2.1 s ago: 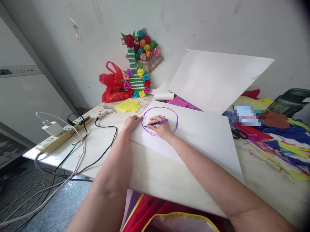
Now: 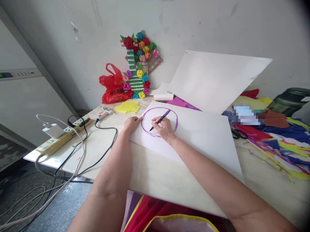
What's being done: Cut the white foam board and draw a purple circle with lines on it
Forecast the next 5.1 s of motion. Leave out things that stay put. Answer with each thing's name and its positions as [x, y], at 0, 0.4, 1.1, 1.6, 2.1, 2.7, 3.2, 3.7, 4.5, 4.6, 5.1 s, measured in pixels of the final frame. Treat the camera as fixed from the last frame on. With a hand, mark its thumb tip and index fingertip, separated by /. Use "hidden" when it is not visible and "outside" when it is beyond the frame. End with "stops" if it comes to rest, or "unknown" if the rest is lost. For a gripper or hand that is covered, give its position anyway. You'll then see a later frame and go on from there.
white foam board with purple circle: [184, 134] [175, 109] [172, 107] stops
purple marker pen: [160, 120] [174, 112] [181, 113] [184, 113] [188, 111] [186, 110] [181, 110] [177, 111] [173, 113] [171, 114] [166, 115]
left hand: [143, 118]/[139, 123] [134, 112]/[135, 116] [132, 111]/[133, 115] [134, 111]/[135, 114] stops
right hand: [152, 123]/[153, 125] [164, 111]/[163, 112] [172, 111]/[171, 116] [175, 111]/[174, 113] [178, 109]/[177, 112] [176, 110]/[177, 111] [171, 112]/[172, 113] [168, 113]/[169, 115] [163, 115]/[165, 119] [162, 115]/[164, 120] [157, 116]/[160, 121]

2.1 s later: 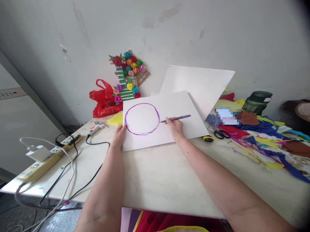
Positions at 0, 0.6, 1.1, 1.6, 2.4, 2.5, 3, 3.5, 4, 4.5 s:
purple marker pen: [176, 119] [174, 118] [169, 118] [166, 119] [162, 122] [161, 123] [157, 124] stops
right hand: [166, 118]/[166, 121] [165, 119]/[166, 119] [161, 121]/[162, 122] [158, 122]/[160, 124] [154, 125]/[157, 128] [153, 125]/[156, 129] [149, 127]/[151, 130] stops

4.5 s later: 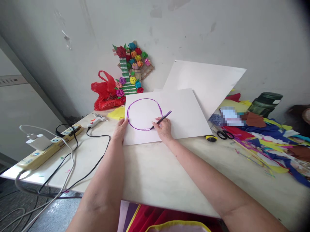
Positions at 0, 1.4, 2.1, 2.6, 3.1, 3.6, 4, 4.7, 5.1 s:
purple marker pen: [161, 120] [166, 118] [167, 118] [169, 117] [173, 115] [174, 115] stops
right hand: [153, 122]/[155, 125] [157, 121]/[158, 122] [159, 120]/[160, 122] [161, 119]/[162, 121] [164, 117]/[165, 117] [166, 116]/[166, 117] stops

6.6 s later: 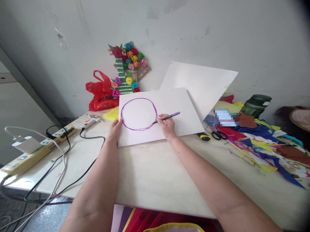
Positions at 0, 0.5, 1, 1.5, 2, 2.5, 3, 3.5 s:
white foam board with purple circle: [157, 115] [132, 89] [147, 89] [145, 107] stops
purple marker pen: [167, 118] [166, 117] [165, 117] [179, 113] [180, 114] [179, 116] [179, 116] [182, 116]
left hand: [122, 119]/[122, 121] [119, 119]/[116, 117] [130, 122]/[131, 119] [103, 118]/[118, 119] [122, 121]/[124, 120] stops
right hand: [158, 118]/[159, 120] [159, 115]/[160, 115] [162, 115]/[161, 118] [173, 113]/[173, 116] [174, 113]/[174, 115] [173, 117]/[174, 118] [173, 117]/[174, 118] [175, 116]/[175, 115]

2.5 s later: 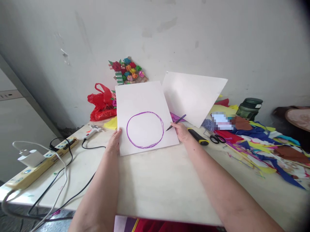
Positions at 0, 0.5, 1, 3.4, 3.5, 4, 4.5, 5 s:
white foam board with purple circle: [144, 116] [145, 116] [145, 117] [149, 129] [150, 129] [150, 131] stops
purple marker pen: [176, 122] [177, 123] [180, 122] [181, 120] [180, 120] [180, 121] [183, 120] [180, 121]
left hand: [122, 129]/[123, 128] [121, 129]/[124, 129] [122, 129]/[124, 128] [125, 132]/[127, 129] [126, 133]/[128, 130] [127, 131]/[128, 128] [128, 133]/[129, 128] [125, 131]/[128, 128]

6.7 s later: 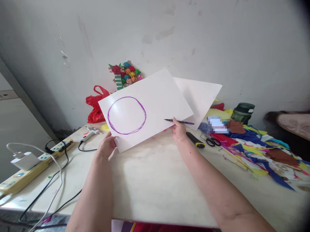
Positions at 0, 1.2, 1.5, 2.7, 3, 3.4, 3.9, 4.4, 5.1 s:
white foam board with purple circle: [146, 108] hidden hidden [148, 140] [148, 140] [149, 140] stops
purple marker pen: [180, 122] [173, 123] [172, 125] [171, 128] [176, 124] [180, 125] [186, 127] stops
right hand: [173, 118]/[174, 118] [165, 121]/[165, 124] [165, 124]/[165, 125] [164, 126]/[163, 126] [171, 120]/[169, 121] [177, 124]/[175, 121] [185, 130]/[181, 124] [186, 131]/[183, 127] [186, 127]/[184, 126]

